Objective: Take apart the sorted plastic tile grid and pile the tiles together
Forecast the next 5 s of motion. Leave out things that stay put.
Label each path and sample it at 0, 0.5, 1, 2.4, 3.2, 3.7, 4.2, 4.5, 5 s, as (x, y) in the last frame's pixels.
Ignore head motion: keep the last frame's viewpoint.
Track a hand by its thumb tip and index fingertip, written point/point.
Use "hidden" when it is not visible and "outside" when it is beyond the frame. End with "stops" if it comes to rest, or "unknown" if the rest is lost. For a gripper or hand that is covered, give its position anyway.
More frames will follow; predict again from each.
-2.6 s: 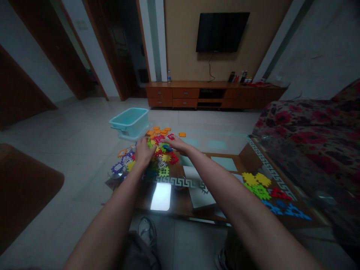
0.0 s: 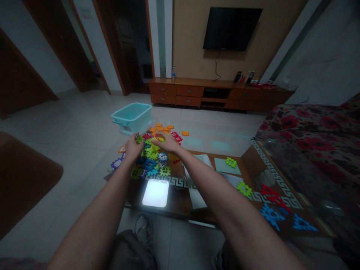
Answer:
bunch of green and yellow tiles: (150, 140) (154, 146) (157, 151) hidden hidden hidden hidden hidden hidden
green plastic tile: (231, 162) (231, 163) (273, 185) hidden hidden hidden hidden hidden hidden
bunch of mostly red tiles: (272, 197) (272, 197) (272, 197) (184, 166) (141, 144) (142, 139) (139, 142) (131, 147) (133, 146)
bunch of blue plastic tiles: (284, 219) (284, 219) (284, 219) (284, 219) (284, 219) (274, 201) (264, 198) (255, 186) (224, 169)
left hand: (143, 142)/(139, 132) (172, 146)/(172, 137) (241, 201)/(249, 186) (183, 156)/(193, 160) (148, 142)/(140, 142) (147, 138)/(141, 139) (144, 141)/(139, 140) (136, 148)/(132, 148) (137, 147)/(130, 144)
right hand: (154, 142)/(157, 135) (222, 161)/(219, 155) (266, 184)/(259, 177) (182, 168)/(178, 160) (254, 200)/(259, 183) (267, 205)/(275, 201) (258, 196)/(269, 203) (249, 188)/(256, 191) (225, 175)/(226, 173)

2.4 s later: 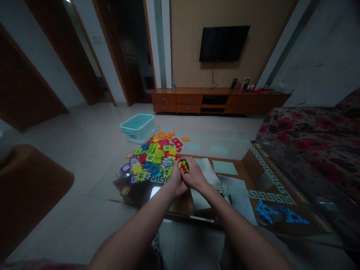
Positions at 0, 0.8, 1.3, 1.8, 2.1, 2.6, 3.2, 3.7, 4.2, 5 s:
bunch of mostly red tiles: (183, 167) (147, 150) (147, 146) (144, 148) (138, 153) (139, 152) hidden hidden hidden hidden
bunch of blue plastic tiles: (280, 214) (280, 214) (268, 201) (259, 198) (248, 185) (220, 171) (185, 170) (178, 175) (149, 149) (144, 147)
left hand: (182, 159)/(191, 162) (152, 148)/(146, 148) (152, 144)/(146, 146) (149, 148)/(144, 146) (142, 154)/(138, 153) (143, 152)/(136, 150) (184, 161)/(187, 164) (180, 163)/(184, 168) (154, 148)/(150, 143) (141, 150)/(140, 142)
right hand: (182, 168)/(178, 162) (248, 196)/(253, 181) (261, 201)/(270, 198) (252, 193)/(264, 199) (244, 186)/(250, 189) (222, 175)/(222, 173) (180, 166)/(183, 167) (178, 166)/(177, 164) (187, 160)/(184, 161) (187, 166)/(185, 164)

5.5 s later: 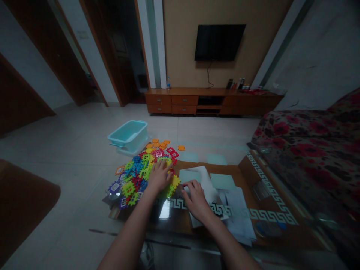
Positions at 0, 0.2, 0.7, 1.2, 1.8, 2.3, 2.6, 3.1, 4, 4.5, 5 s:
red plastic tile: hidden hidden hidden hidden hidden hidden (180, 171) (188, 192) (187, 200) (192, 197) (193, 197)
left hand: (172, 173)/(172, 165) (172, 176)/(172, 170) (169, 180)/(169, 177) (172, 176)/(175, 176) (178, 169)/(178, 164) (178, 170)/(179, 161) (178, 174)/(178, 170) (181, 192)/(189, 191) (176, 185)/(176, 180) (175, 186)/(173, 180) (173, 185)/(174, 182)
right hand: (185, 191)/(182, 188) (186, 191)/(184, 188) (186, 198)/(184, 193) (189, 197)/(186, 193) (196, 194)/(193, 191) (196, 194)/(194, 191) (198, 189)/(195, 188) (198, 184)/(193, 187) (188, 196)/(188, 192) (195, 195)/(193, 191) (195, 194)/(194, 191)

